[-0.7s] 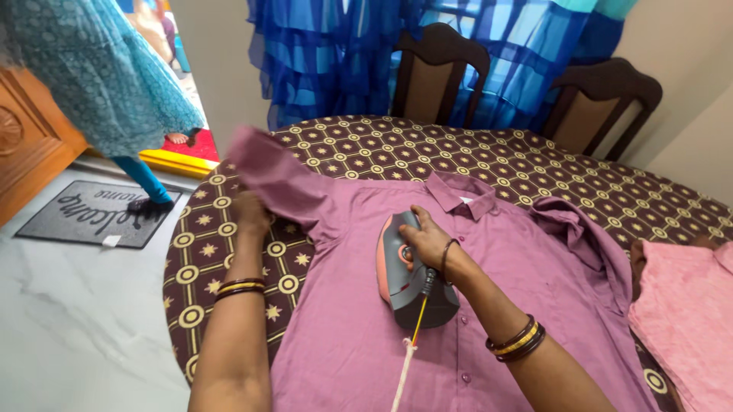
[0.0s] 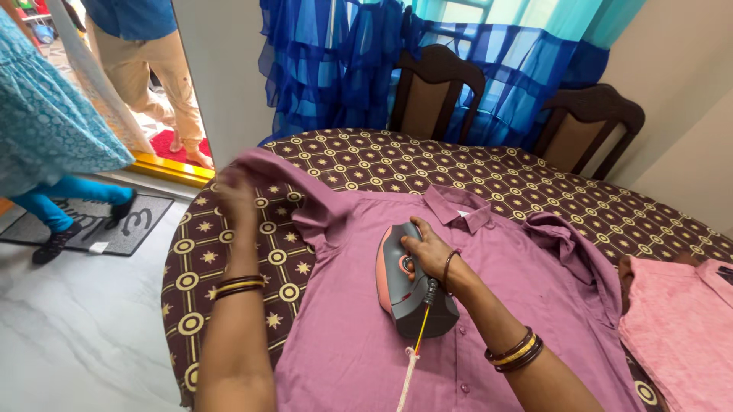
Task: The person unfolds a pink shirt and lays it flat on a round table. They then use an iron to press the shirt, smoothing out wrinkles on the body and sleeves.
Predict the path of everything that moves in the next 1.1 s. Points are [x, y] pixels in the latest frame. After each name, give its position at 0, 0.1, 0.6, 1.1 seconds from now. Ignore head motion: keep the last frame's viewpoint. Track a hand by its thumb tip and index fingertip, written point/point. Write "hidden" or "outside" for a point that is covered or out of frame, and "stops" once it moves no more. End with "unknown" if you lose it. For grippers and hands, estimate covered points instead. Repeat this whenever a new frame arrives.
left hand: [240, 164]/[231, 176] [188, 162]/[180, 165] [124, 145]/[114, 137] [255, 203]/[264, 181]

